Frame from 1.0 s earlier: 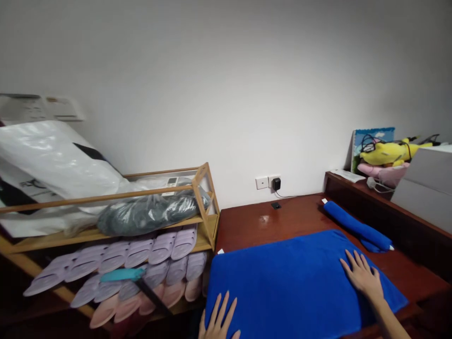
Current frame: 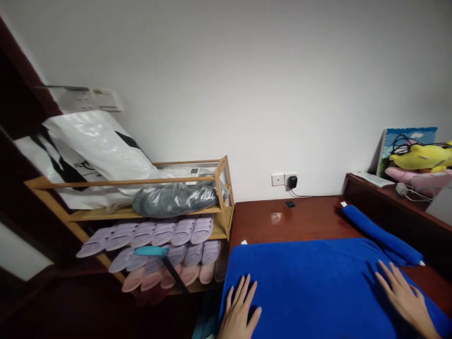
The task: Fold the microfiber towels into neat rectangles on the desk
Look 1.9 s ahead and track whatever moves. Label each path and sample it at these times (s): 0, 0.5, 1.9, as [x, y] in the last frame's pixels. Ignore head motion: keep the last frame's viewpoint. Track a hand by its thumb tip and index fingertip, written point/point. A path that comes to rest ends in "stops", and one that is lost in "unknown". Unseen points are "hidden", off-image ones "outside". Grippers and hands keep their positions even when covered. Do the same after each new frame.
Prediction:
left hand: [255, 306]/[258, 280] [236, 249]/[240, 242] [248, 267]/[243, 249]
right hand: [380, 281]/[376, 264] [365, 292]/[360, 274] [356, 251]/[357, 244]

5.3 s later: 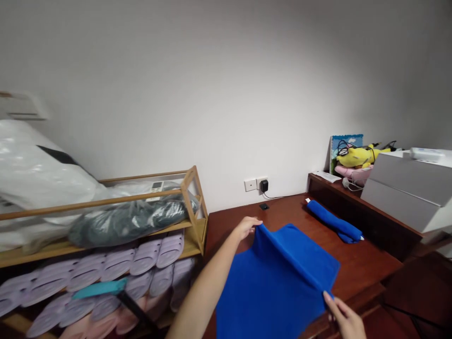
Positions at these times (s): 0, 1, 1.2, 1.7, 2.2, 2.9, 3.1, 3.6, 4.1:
blue microfiber towel: [286, 273] [225, 290] [223, 292] [223, 311] outside [239, 323] [243, 305] [243, 287] [247, 286]
left hand: [263, 220]/[262, 223] [182, 227]/[186, 216] [181, 231]/[183, 223] [171, 249]/[172, 243] outside/[104, 327] [205, 258]/[198, 262] [211, 245]/[210, 248] [222, 251]/[224, 241] [229, 259]/[225, 246]
right hand: [326, 290]/[329, 306] [309, 218]/[309, 214] [307, 215]/[304, 211] [309, 220]/[309, 217] [329, 243]/[331, 236] [282, 238]/[288, 237] [277, 231]/[281, 234] [265, 235]/[266, 233] [258, 251]/[261, 239]

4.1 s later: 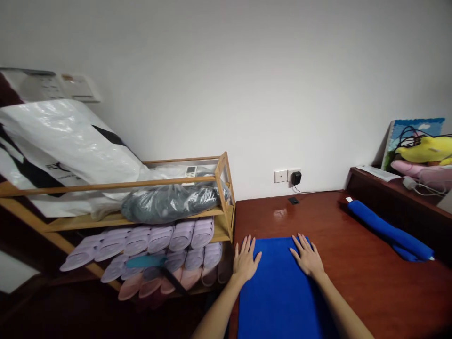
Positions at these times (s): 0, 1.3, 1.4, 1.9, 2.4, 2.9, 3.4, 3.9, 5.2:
blue microfiber towel: [280, 285] [280, 285] [280, 285] [286, 285] [281, 261] [272, 245] [268, 232] [265, 223] [267, 224]
left hand: [260, 251]/[255, 237] [274, 299]/[269, 272] [273, 306]/[268, 277] outside/[277, 308] [276, 306]/[270, 278] [266, 289]/[260, 265] [266, 284]/[263, 261] [264, 266]/[260, 248] [263, 264]/[262, 246]
right hand: [291, 248]/[294, 235] [286, 295]/[286, 271] [290, 300]/[290, 274] [308, 324]/[308, 293] [296, 295]/[300, 269] [293, 288]/[296, 263] [279, 280]/[285, 258] [279, 263]/[283, 246] unknown

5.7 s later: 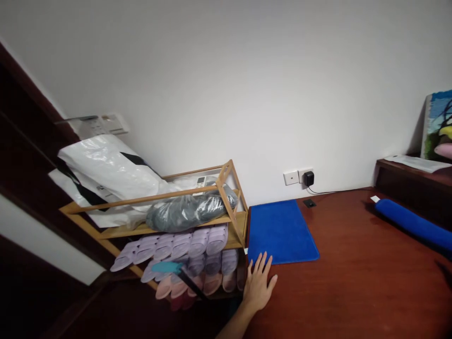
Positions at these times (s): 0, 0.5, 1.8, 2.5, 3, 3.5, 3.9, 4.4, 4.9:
blue microfiber towel: [420, 227] [428, 213] [327, 310] [298, 309] [291, 308] [317, 315] [340, 330] [328, 324] [333, 331]
left hand: [274, 276]/[272, 255] [274, 275]/[273, 255] outside/[316, 327] [260, 330]/[275, 319] [253, 310]/[261, 312] outside/[310, 337] outside outside/[301, 338] outside

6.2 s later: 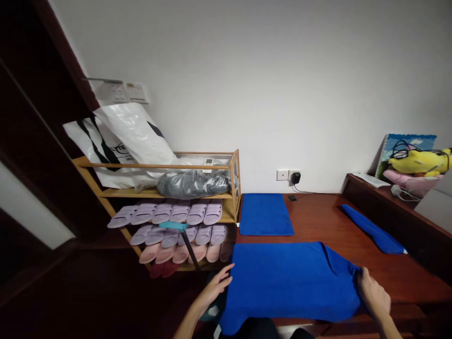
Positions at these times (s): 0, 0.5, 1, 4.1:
blue microfiber towel: [293, 281] [302, 279] [294, 278] [303, 265]
left hand: [231, 279]/[233, 264] [241, 261]/[234, 246] [235, 249]/[232, 249] [240, 289]/[241, 269]

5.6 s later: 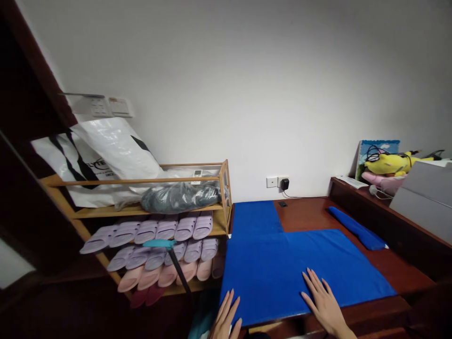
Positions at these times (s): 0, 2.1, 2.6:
blue microfiber towel: [297, 272] [306, 277] [292, 273]
left hand: [236, 319]/[241, 296] [281, 218]/[280, 220] [254, 216]/[255, 214]

